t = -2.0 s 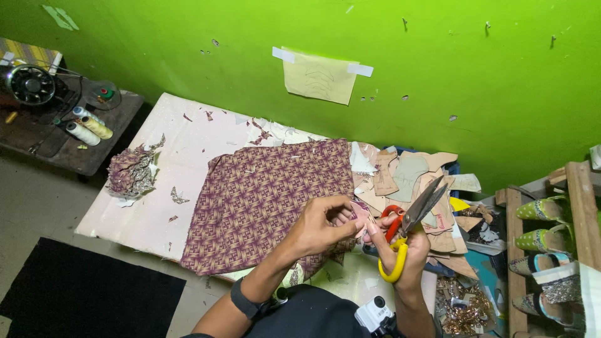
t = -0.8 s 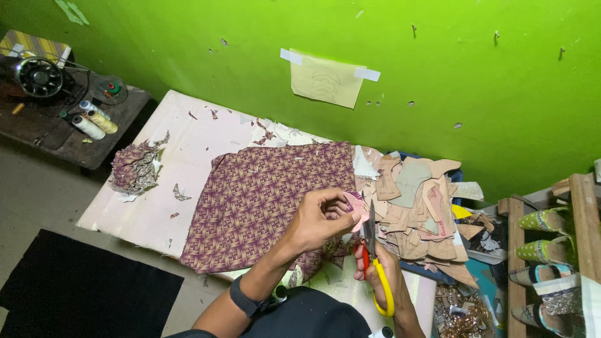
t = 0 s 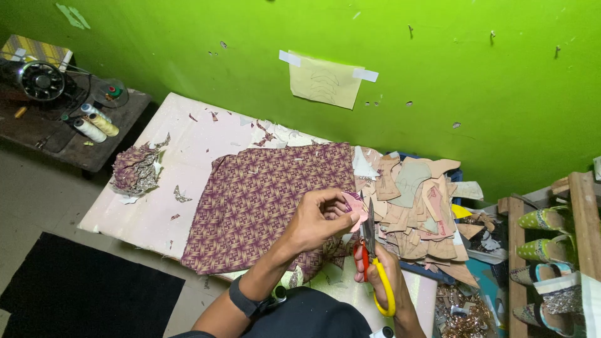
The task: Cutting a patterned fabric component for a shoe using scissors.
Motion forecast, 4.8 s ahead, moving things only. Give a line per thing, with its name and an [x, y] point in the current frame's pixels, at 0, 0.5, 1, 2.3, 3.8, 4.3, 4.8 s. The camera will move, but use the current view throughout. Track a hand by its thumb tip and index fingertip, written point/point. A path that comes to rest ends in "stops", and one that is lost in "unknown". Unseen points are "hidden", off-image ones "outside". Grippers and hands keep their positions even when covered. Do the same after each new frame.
scissors with red and yellow handles: [372, 251] [372, 250] [373, 251] [373, 251] [399, 237] [371, 254] [369, 253]
pink scalloped pattern template: [357, 210] [356, 211] [357, 213] [359, 219] [361, 230] [355, 225] [352, 226]
left hand: [356, 215]/[358, 211] [354, 216]/[357, 212] [355, 220]/[358, 212] [357, 227]/[354, 220] [360, 227]/[359, 223] [356, 221]/[354, 218] [351, 221]/[352, 216]
right hand: [372, 268]/[358, 257] [373, 271]/[361, 261] [378, 270]/[358, 258] [369, 269]/[361, 257] [371, 245]/[380, 238] [368, 273]/[359, 258] [372, 272]/[357, 262]

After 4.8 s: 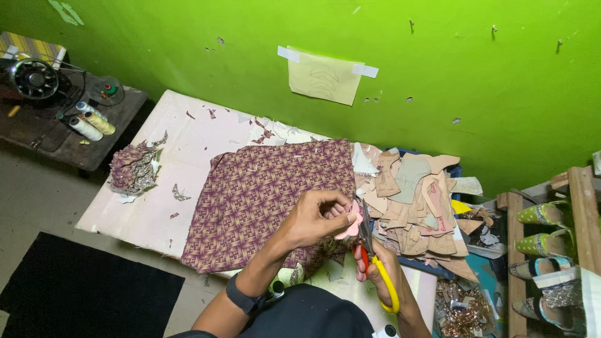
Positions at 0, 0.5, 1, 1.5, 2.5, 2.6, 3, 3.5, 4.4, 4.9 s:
scissors with red and yellow handles: [369, 249] [372, 249] [372, 248] [378, 238] [380, 226] [368, 223] [326, 219] [291, 242] [272, 229] [274, 229]
pink scalloped pattern template: [352, 222] [352, 224] [355, 229] [358, 227] [327, 218] [318, 214] [279, 201] [239, 166] [246, 165] [244, 164]
small purple patterned fabric cutout: hidden hidden hidden hidden hidden hidden [283, 195] [249, 149] [258, 154] [256, 152]
left hand: [351, 217]/[352, 212] [352, 219]/[350, 215] [357, 222]/[355, 218] [358, 223]/[357, 220] [319, 214]/[314, 189] [310, 210]/[307, 191] [278, 209]/[275, 190] [237, 175]/[240, 157] [240, 173]/[242, 149] [240, 174]/[238, 146]
right hand: [373, 268]/[356, 258] [367, 271]/[365, 261] [369, 269]/[362, 256] [373, 257]/[366, 257] [348, 234]/[358, 226] [337, 231]/[345, 224] [296, 221]/[308, 216] [273, 247]/[291, 245] [252, 235]/[275, 235] [254, 235]/[277, 234]

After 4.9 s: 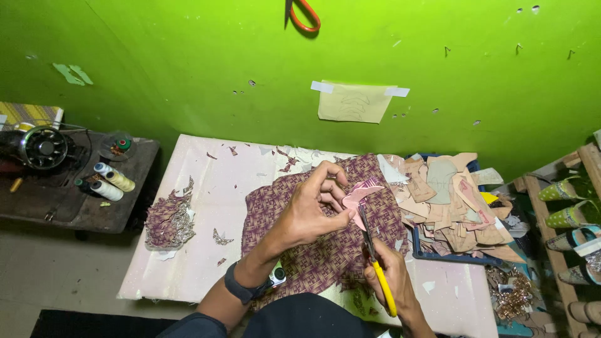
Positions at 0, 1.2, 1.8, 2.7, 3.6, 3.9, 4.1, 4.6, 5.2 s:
scissors with red and yellow handles: [373, 255] [375, 255] [423, 209] [419, 219] [384, 278] stops
pink scalloped pattern template: [355, 200] [359, 207] [360, 228] [359, 232] [316, 231] [316, 235] [320, 239] [326, 247] [327, 252]
small purple patterned fabric cutout: [365, 186] [369, 192] [372, 214] [372, 218] [320, 237] [320, 241] [323, 245] [324, 253] [308, 260]
left hand: [352, 210]/[346, 183] [357, 220]/[348, 185] [355, 239]/[358, 216] [361, 221]/[364, 215] [317, 224]/[326, 223] [320, 230]/[331, 228] [325, 234]/[334, 232] [330, 243]/[341, 240] [332, 249]/[344, 246]
right hand: [365, 267]/[368, 259] [372, 273]/[360, 249] [379, 223]/[387, 212] [379, 221]/[394, 218] [391, 308]/[387, 295] [398, 302]/[392, 295] [398, 306]/[395, 294] [395, 312]/[404, 292] [397, 317]/[403, 290]

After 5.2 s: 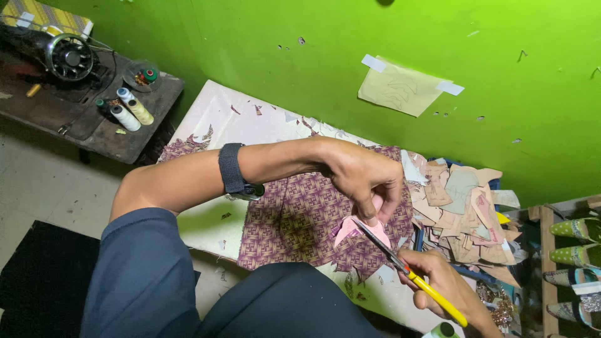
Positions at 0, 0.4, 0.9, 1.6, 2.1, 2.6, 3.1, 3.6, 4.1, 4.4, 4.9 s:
scissors with red and yellow handles: [402, 267] [401, 267] [403, 260] [409, 255] [402, 248] [398, 245] [398, 249] [397, 248] [389, 236] [389, 231] [388, 228]
pink scalloped pattern template: [360, 226] [363, 231] [375, 217] [356, 183] [356, 188] [349, 192] [347, 193] [347, 197] [356, 198] [358, 200] [365, 205]
small purple patterned fabric cutout: [338, 230] [339, 232] [348, 207] [362, 170] [361, 175] [353, 178] [349, 180] [352, 184] [359, 183] [361, 182] [365, 182]
left hand: [366, 224]/[378, 223] [370, 231]/[381, 230] [375, 212]/[387, 211] [351, 175]/[351, 168] [351, 181]/[352, 173] [346, 187]/[345, 179] [339, 182]/[340, 175] [341, 186]/[341, 180] [350, 189]/[349, 179] [351, 189]/[350, 179] [356, 194]/[357, 182]
right hand: [419, 302]/[417, 280] [398, 303]/[413, 275] [416, 298]/[404, 268] [409, 290]/[411, 250] [389, 281]/[409, 246] [384, 280]/[401, 240] [384, 288]/[405, 249] [386, 285]/[405, 247] [373, 277]/[400, 239] [373, 272]/[399, 233] [369, 270]/[397, 232]

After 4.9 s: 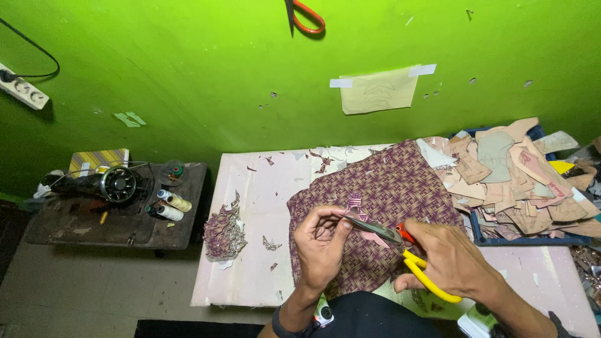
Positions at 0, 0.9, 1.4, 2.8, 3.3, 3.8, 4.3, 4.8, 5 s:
scissors with red and yellow handles: [399, 241] [389, 238] [402, 223] [450, 265] [458, 276] stops
pink scalloped pattern template: [362, 230] [360, 220] [362, 206] [425, 275] [394, 307] [331, 331] [302, 322] [238, 302] [233, 293]
small purple patterned fabric cutout: [354, 207] hidden hidden hidden [384, 311] outside [247, 337] [207, 310] [199, 295]
left hand: [350, 222]/[346, 211] [350, 212]/[346, 205] [348, 206]/[346, 200] [426, 279]/[417, 262] [399, 315]/[390, 308] outside/[319, 337] outside/[247, 336] [203, 315]/[208, 312] [193, 299]/[194, 295]
right hand: [392, 292]/[414, 240] [379, 278]/[401, 246] [384, 236]/[403, 230] [456, 283]/[461, 271] [409, 301]/[402, 297] [339, 312]/[337, 310] [267, 321]/[265, 316] [214, 302]/[216, 301] [213, 290]/[216, 290]

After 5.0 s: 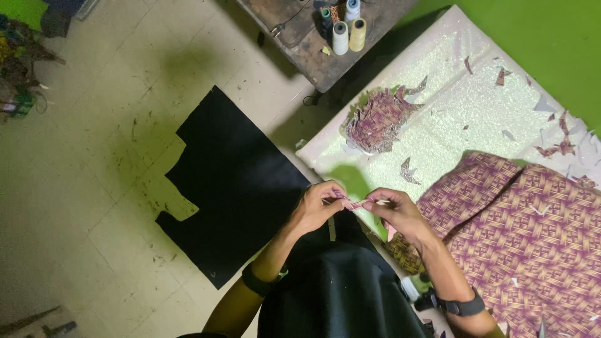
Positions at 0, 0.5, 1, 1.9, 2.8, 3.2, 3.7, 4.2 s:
scissors with red and yellow handles: [555, 325] [555, 325] [555, 325] [555, 325] [555, 325] [555, 325] [555, 325] [573, 326]
pink scalloped pattern template: [390, 230] hidden hidden [357, 191] outside outside [548, 330] [566, 322]
small purple patterned fabric cutout: [353, 204] [360, 175] [358, 123] [362, 116] hidden hidden hidden hidden
left hand: [344, 202]/[344, 197] [347, 166]/[348, 163] [347, 117]/[347, 113] [342, 162]/[344, 160] outside outside [545, 318]/[550, 311] [563, 312]/[566, 306]
right hand: [366, 207]/[365, 205] [376, 188]/[373, 187] [373, 130]/[371, 133] [378, 189]/[380, 188] outside outside outside outside

